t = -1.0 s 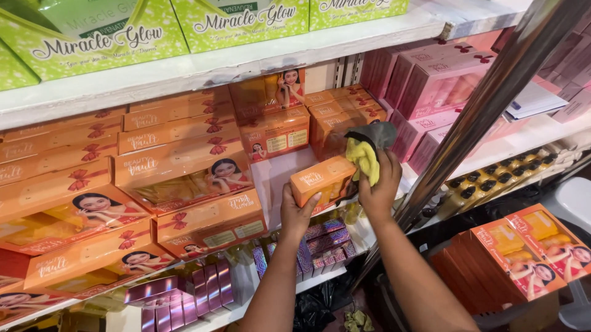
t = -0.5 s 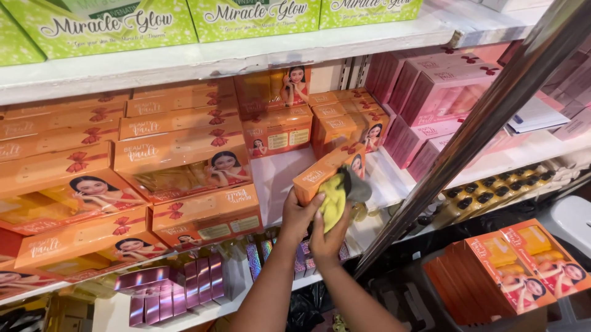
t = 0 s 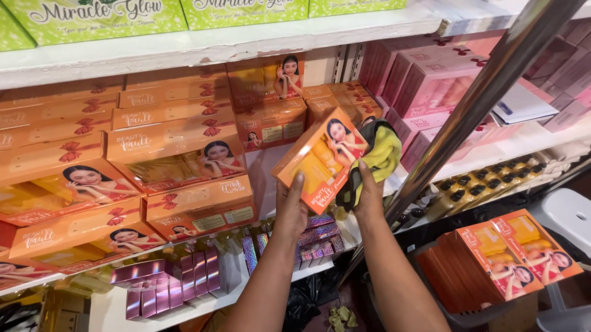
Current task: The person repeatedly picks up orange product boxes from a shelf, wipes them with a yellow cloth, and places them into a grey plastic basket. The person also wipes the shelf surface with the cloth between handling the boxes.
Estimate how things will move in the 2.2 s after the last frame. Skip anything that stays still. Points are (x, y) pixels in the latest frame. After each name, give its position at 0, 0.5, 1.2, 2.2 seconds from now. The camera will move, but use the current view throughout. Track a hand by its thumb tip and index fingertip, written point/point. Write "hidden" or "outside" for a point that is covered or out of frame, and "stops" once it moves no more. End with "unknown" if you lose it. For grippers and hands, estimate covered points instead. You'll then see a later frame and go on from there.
orange product box: (321, 160) (325, 163) (337, 172) (341, 180)
yellow and grey cloth: (376, 157) (352, 201) (338, 223) (345, 228)
left hand: (302, 175)/(297, 164) (308, 184)/(291, 173) stops
right hand: (361, 162)/(377, 150) (339, 202)/(342, 191) (356, 196)/(339, 187) (359, 203)/(342, 198)

